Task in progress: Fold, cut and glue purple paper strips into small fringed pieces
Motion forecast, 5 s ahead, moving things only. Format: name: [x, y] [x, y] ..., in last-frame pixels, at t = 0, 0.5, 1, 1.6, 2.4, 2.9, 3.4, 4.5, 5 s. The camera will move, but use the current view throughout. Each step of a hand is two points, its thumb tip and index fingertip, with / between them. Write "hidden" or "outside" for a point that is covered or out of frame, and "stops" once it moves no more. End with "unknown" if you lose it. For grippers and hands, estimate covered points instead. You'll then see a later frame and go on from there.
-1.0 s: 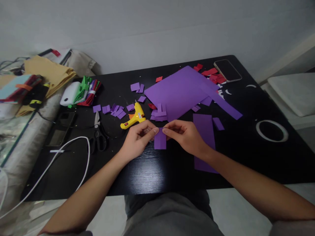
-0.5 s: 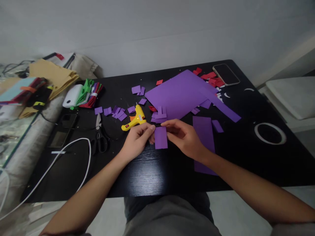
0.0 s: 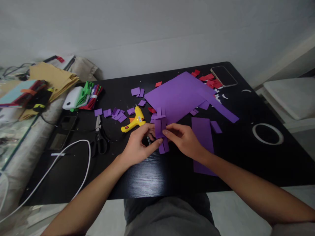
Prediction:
folded purple paper strip: [161, 135] [160, 134] [154, 141] [158, 134] [165, 128] [170, 123] [176, 115] [174, 118] [175, 119]
black-handled scissors: [98, 134] [98, 134] [98, 134] [98, 134] [97, 133] [102, 128] [143, 107] [154, 128] [154, 128]
left hand: [162, 140]/[158, 131] [156, 132]/[154, 132] [161, 142]/[160, 138] [143, 126]/[143, 123] [101, 144]/[93, 151] [100, 147]/[102, 151] [149, 127]/[142, 126] [148, 138]/[143, 137] [148, 138]/[143, 138]
right hand: [161, 132]/[162, 133] [160, 138]/[160, 128] [163, 136]/[159, 135] [162, 139]/[161, 138] [163, 130]/[164, 128] [168, 123]/[168, 123] [175, 114]/[177, 113] [173, 117]/[175, 114] [174, 117]/[174, 114]

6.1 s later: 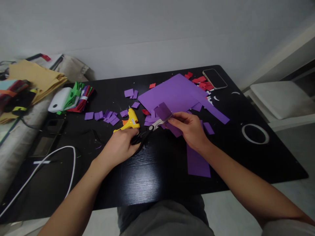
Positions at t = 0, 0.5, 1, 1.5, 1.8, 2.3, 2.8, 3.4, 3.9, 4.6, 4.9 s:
folded purple paper strip: [169, 123] [172, 127] [166, 134] [164, 135] [171, 128] stops
black-handled scissors: [148, 130] [147, 130] [141, 122] [145, 122] [145, 127] [149, 132] stops
left hand: [141, 140]/[136, 143] [141, 139]/[135, 143] [151, 136]/[144, 138] [152, 138]/[140, 140] [150, 144]/[137, 140] [144, 143]/[136, 145] stops
right hand: [167, 119]/[168, 117] [166, 119]/[168, 116] [163, 129]/[166, 123] [158, 132]/[159, 125] [165, 123]/[168, 115] [169, 118]/[173, 111] [168, 120]/[172, 113] stops

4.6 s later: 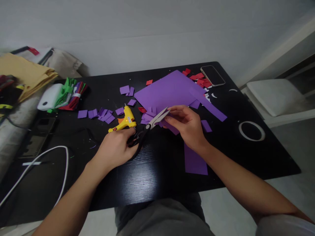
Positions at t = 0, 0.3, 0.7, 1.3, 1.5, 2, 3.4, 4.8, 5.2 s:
folded purple paper strip: [170, 125] [170, 125] [170, 125] [170, 126] [170, 126] [170, 126] [166, 122] [165, 110] [163, 112]
black-handled scissors: [145, 129] [146, 129] [146, 129] [145, 129] [145, 129] [146, 129] [139, 124] [145, 130] [146, 131]

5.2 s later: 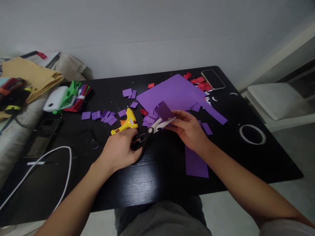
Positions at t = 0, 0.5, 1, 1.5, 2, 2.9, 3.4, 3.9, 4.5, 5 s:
folded purple paper strip: [165, 115] [166, 118] [166, 118] [164, 118] [166, 122] [165, 126] [160, 131] [157, 132] [153, 134] [152, 137]
black-handled scissors: [148, 133] [148, 133] [147, 132] [147, 132] [144, 127] [131, 114] [95, 116] [105, 113] stops
left hand: [142, 144]/[135, 143] [142, 143]/[136, 142] [141, 142]/[136, 143] [141, 141]/[135, 145] [144, 139]/[132, 148] [133, 127]/[124, 129] [96, 124]/[84, 126] [100, 122]/[97, 119] [154, 140]/[154, 133] [151, 139]/[149, 133]
right hand: [169, 120]/[171, 113] [168, 120]/[171, 114] [169, 120]/[171, 115] [168, 119]/[171, 114] [168, 119]/[170, 113] [163, 124]/[166, 118] [159, 130]/[162, 126] [158, 132]/[160, 128] [154, 136]/[158, 128] [152, 140]/[158, 134]

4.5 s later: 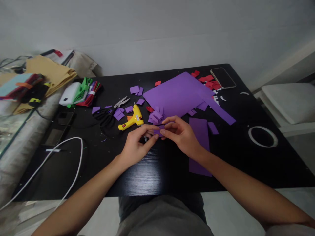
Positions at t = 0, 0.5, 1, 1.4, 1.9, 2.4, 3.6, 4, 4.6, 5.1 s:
folded purple paper strip: [157, 130] [156, 133] [159, 133] [164, 124] stops
yellow hot glue gun: [136, 117] [136, 117] [136, 117] [136, 116] [134, 111] [136, 119] [141, 123] stops
left hand: [158, 136]/[159, 130] [155, 135]/[153, 129] [155, 135]/[154, 133] [131, 127]/[131, 116] [134, 122]/[130, 113] [137, 125]/[138, 128] [143, 129]/[142, 134] [143, 130]/[141, 137] stops
right hand: [159, 132]/[162, 125] [156, 135]/[163, 130] [159, 132]/[161, 125] [164, 123]/[164, 118] [164, 123]/[166, 120] [162, 125]/[170, 120] [165, 122]/[169, 121] [163, 124]/[169, 123] stops

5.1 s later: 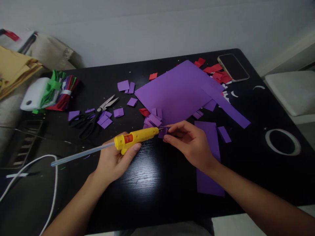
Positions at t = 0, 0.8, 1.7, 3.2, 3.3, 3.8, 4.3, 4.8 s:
folded purple paper strip: [163, 132] [167, 129] [167, 129] [159, 144] [156, 147] [155, 150] stops
yellow hot glue gun: [135, 138] [136, 141] [137, 140] [128, 130] stops
left hand: [137, 144]/[133, 153] [139, 147]/[136, 151] [139, 146]/[133, 152] [151, 153]/[147, 141] [158, 156]/[152, 147] [155, 150]/[149, 156] [153, 148]/[152, 152] [152, 148]/[151, 152]
right hand: [163, 137]/[170, 133] [169, 130]/[175, 127] [168, 132]/[174, 127] [159, 144]/[162, 135] [157, 148]/[160, 139] [155, 152]/[158, 146] stops

